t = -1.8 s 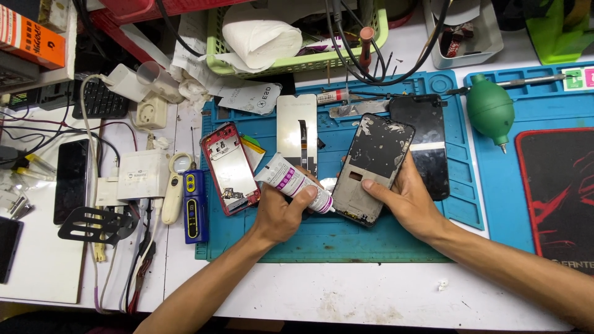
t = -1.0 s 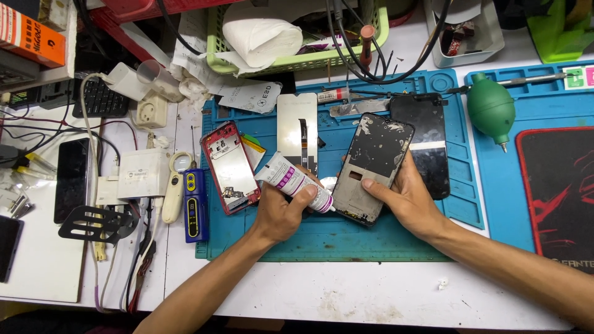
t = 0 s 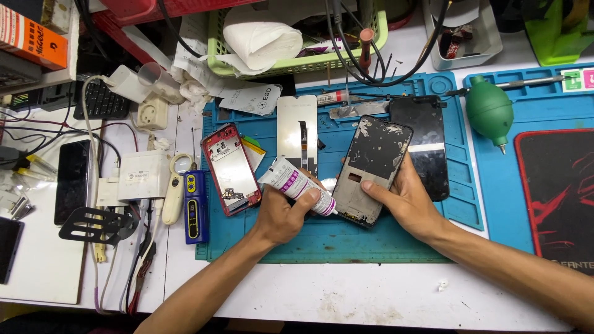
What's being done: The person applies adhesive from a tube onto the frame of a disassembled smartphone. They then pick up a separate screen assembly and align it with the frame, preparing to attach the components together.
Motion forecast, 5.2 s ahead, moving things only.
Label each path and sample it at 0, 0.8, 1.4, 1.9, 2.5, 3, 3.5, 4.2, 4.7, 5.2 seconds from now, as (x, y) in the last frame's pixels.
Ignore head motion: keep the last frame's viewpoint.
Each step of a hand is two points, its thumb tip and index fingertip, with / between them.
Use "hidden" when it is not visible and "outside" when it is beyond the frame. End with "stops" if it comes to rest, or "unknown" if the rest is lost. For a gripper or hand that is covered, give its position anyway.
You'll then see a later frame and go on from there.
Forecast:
white and purple adhesive tube: (298, 186) (294, 183) (294, 185) (290, 181) (293, 184) (288, 182) (286, 180) (287, 181) (283, 180) (281, 179)
left hand: (318, 188)/(318, 191) (311, 186)/(317, 187) (313, 188)/(318, 189) (306, 183)/(310, 185) (311, 185)/(316, 187) (306, 185)/(311, 186) (304, 186)/(309, 184) (306, 186)/(309, 184) (302, 184)/(306, 182) (301, 180)/(306, 178)

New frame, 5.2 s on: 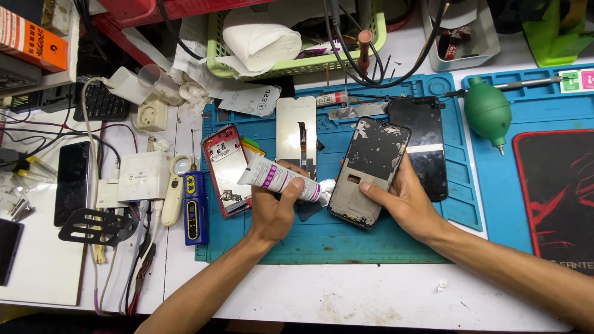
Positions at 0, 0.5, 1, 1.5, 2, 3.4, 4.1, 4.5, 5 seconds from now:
white and purple adhesive tube: (280, 180) (286, 193) (322, 207) (327, 208) stops
black and grey phone frame: (369, 173) (378, 167) (406, 147) (402, 151) stops
left hand: (300, 180)/(305, 178) (306, 188)/(309, 175) (337, 213)/(338, 199) (342, 213)/(341, 202) stops
right hand: (360, 189)/(373, 141) (363, 192)/(383, 136) (384, 169)/(413, 131) (386, 166)/(410, 135) (386, 166)/(409, 136) stops

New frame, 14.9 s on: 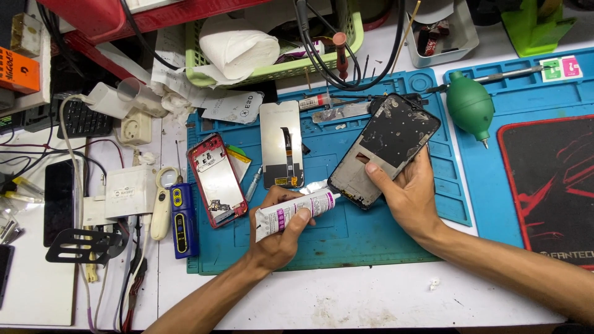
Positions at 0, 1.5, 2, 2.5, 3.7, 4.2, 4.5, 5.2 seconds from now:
white and purple adhesive tube: (295, 212) (294, 212) (297, 214) (290, 211) (267, 194) (299, 238) (297, 234) (253, 200)
black and grey phone frame: (385, 152) (386, 151) (386, 152) (386, 151) (384, 153) (377, 153) (365, 158) (342, 151)
left hand: (306, 209)/(305, 201) (304, 208)/(304, 199) (310, 212)/(307, 203) (303, 207)/(301, 200) (272, 194)/(277, 188) (299, 240)/(317, 233) (294, 236)/(313, 229) (245, 202)/(264, 193)
right hand: (371, 166)/(392, 133) (371, 166)/(393, 132) (371, 165)/(392, 131) (372, 165)/(392, 133) (369, 166)/(391, 133) (370, 177)/(389, 125) (362, 190)/(385, 122) (368, 185)/(376, 129)

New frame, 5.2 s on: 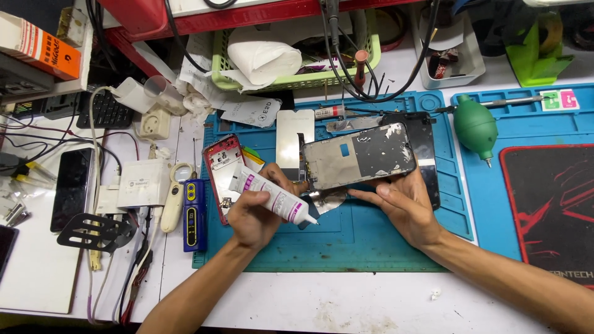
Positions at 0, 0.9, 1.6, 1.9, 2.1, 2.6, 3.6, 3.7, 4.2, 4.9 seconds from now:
white and purple adhesive tube: (271, 196) (246, 175) (278, 183) (271, 180) (266, 179) (269, 181) (275, 188) (274, 187) stops
black and grey phone frame: (358, 157) (354, 170) (362, 179) stops
left hand: (265, 197)/(281, 190) (250, 168)/(251, 162) (287, 175)/(291, 173) (281, 174)/(287, 172) (273, 174)/(275, 171) (278, 173)/(280, 172) (285, 180)/(288, 176) (283, 179)/(287, 176) stops
right hand: (382, 190)/(390, 140) (356, 194)/(368, 181) (368, 205)/(365, 180) (366, 201)/(360, 184) (369, 203)/(365, 175) (371, 202)/(366, 177) (365, 201)/(360, 185) stops

